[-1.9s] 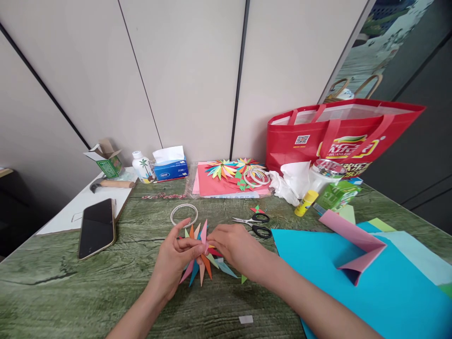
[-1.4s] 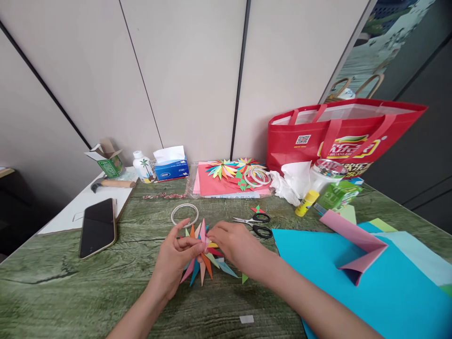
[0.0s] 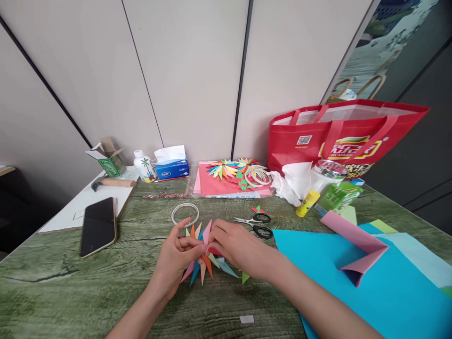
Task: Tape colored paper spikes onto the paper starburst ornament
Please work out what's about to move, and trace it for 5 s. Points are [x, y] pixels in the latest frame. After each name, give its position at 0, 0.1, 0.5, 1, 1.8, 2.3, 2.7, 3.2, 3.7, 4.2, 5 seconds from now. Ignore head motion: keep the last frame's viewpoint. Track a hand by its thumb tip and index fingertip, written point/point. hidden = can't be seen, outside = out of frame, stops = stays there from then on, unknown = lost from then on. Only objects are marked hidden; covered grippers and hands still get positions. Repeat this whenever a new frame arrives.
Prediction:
multicolored paper starburst ornament: [201, 254] [201, 254] [201, 254] [201, 254] [201, 254] [201, 254] [201, 254] [201, 254] [201, 253] [204, 265] [207, 268]
pink folded paper spike: [207, 234] [207, 234] [207, 233] [205, 233] [199, 231] [196, 229] [205, 233] [217, 222] [214, 228] [212, 234] [210, 236]
left hand: [210, 244]/[192, 220] [210, 244]/[192, 221] [210, 243]/[191, 219] [208, 242]/[189, 217] [203, 239]/[185, 216] [200, 236]/[181, 215] [207, 240]/[185, 216] [189, 234]/[174, 213] [188, 230]/[167, 214] [192, 240]/[172, 219] [200, 246]/[183, 219]
right hand: [213, 245]/[214, 248] [214, 246]/[214, 246] [214, 246]/[215, 246] [217, 235]/[217, 238] [216, 231]/[216, 235] outside [203, 243]/[204, 234] [214, 226]/[217, 227] [212, 231]/[216, 239] [209, 238]/[214, 243] [209, 243]/[212, 246]

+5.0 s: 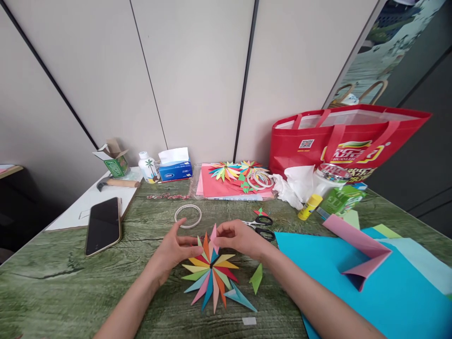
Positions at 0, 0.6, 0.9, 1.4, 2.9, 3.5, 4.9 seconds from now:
multicolored paper starburst ornament: [211, 267] [214, 268] [210, 260] [207, 254] [205, 254] [205, 255] [206, 286]
pink folded paper spike: [214, 236] [216, 230] [220, 227] [222, 230] [213, 233] [215, 233] [230, 227]
left hand: [204, 246]/[186, 220] [214, 259]/[188, 220] [208, 247]/[183, 216] [205, 241]/[186, 217] [207, 247]/[185, 214] [206, 247]/[186, 214] [205, 281]/[209, 223]
right hand: [213, 243]/[215, 246] [215, 233]/[215, 237] [218, 230]/[221, 236] [220, 236]/[223, 240] [209, 237]/[212, 229] [213, 234]/[215, 227] [215, 230]/[217, 231]

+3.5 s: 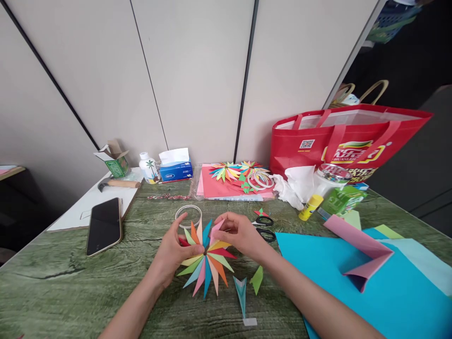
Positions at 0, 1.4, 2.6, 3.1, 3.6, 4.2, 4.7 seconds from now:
multicolored paper starburst ornament: [206, 255] [205, 286] [209, 269] stops
pink folded paper spike: [215, 234] [231, 227] stops
small white piece of double-sided tape: hidden [215, 226] [222, 251] [216, 254] [215, 256] [213, 260] hidden
left hand: [207, 247]/[186, 214] [206, 281]/[210, 223] [213, 262]/[202, 222] [213, 263]/[202, 222] [215, 264]/[203, 223] stops
right hand: [213, 235]/[215, 228] [216, 231]/[218, 231] [228, 244]/[229, 249] [221, 249]/[224, 253] [220, 251]/[224, 256] [219, 259]/[224, 258] [219, 260]/[223, 262]

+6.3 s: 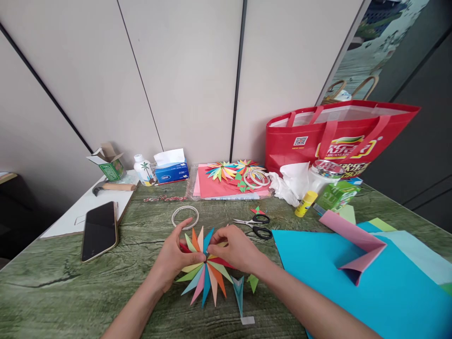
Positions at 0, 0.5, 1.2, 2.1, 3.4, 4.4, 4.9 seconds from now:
multicolored paper starburst ornament: [206, 263] [206, 264] [206, 264] [202, 276] [202, 296] stops
left hand: [208, 256]/[191, 219] [211, 257]/[194, 221] [208, 254]/[195, 224] [204, 267]/[207, 236] [205, 294]/[219, 251] [204, 293]/[218, 251] [206, 297]/[219, 254]
right hand: [210, 250]/[210, 254] [211, 252]/[211, 260] [212, 248]/[210, 249] [213, 261]/[204, 265] [212, 286]/[206, 280] [212, 285]/[208, 282] [213, 289]/[210, 286]

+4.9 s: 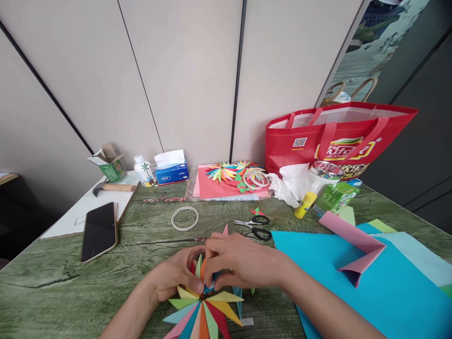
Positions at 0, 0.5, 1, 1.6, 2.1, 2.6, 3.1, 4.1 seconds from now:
multicolored paper starburst ornament: [201, 299] [201, 298] [201, 299] [201, 300] [200, 300] [200, 297] [201, 298] [202, 288]
small white piece of double-sided tape: hidden hidden hidden hidden [205, 275] [206, 272] [206, 272] [206, 262]
left hand: [205, 298]/[218, 255] [203, 297]/[218, 254] [203, 298]/[218, 253] [204, 299]/[218, 255] [204, 298]/[218, 254] [203, 294]/[216, 251] [204, 296]/[217, 253] [205, 282]/[212, 247]
right hand: [212, 290]/[209, 287] [211, 288]/[207, 285] [212, 289]/[207, 286] [212, 291]/[207, 288] [212, 290]/[211, 288] [212, 289]/[207, 286] [211, 288]/[209, 285] [212, 270]/[211, 274]

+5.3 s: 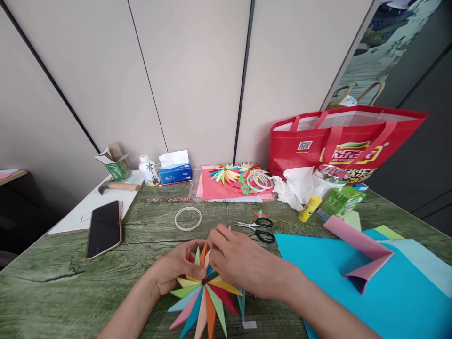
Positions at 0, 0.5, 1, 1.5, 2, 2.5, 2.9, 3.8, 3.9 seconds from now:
multicolored paper starburst ornament: [203, 284] [206, 273] [209, 271] [208, 272] [208, 273] [209, 270] [208, 260] stops
pink folded paper spike: [230, 231] [230, 231] [230, 231] [230, 231] [229, 235] [226, 227] [218, 230] [211, 238] [211, 238]
small white piece of double-sided tape: [208, 258] [213, 254] [217, 251] [241, 233] [247, 241] [252, 250] hidden hidden hidden
left hand: [206, 278]/[212, 245] [208, 264]/[204, 232] [212, 263]/[202, 226] [211, 264]/[203, 227] [211, 266]/[205, 229] [210, 261]/[204, 226] [209, 253]/[196, 220] stops
right hand: [217, 260]/[219, 261] [216, 252]/[222, 250] [222, 249]/[222, 255] [247, 232]/[240, 233] [224, 236]/[233, 243] [225, 228]/[228, 231] [217, 235]/[220, 235] [209, 239]/[215, 240] [209, 239]/[214, 239]

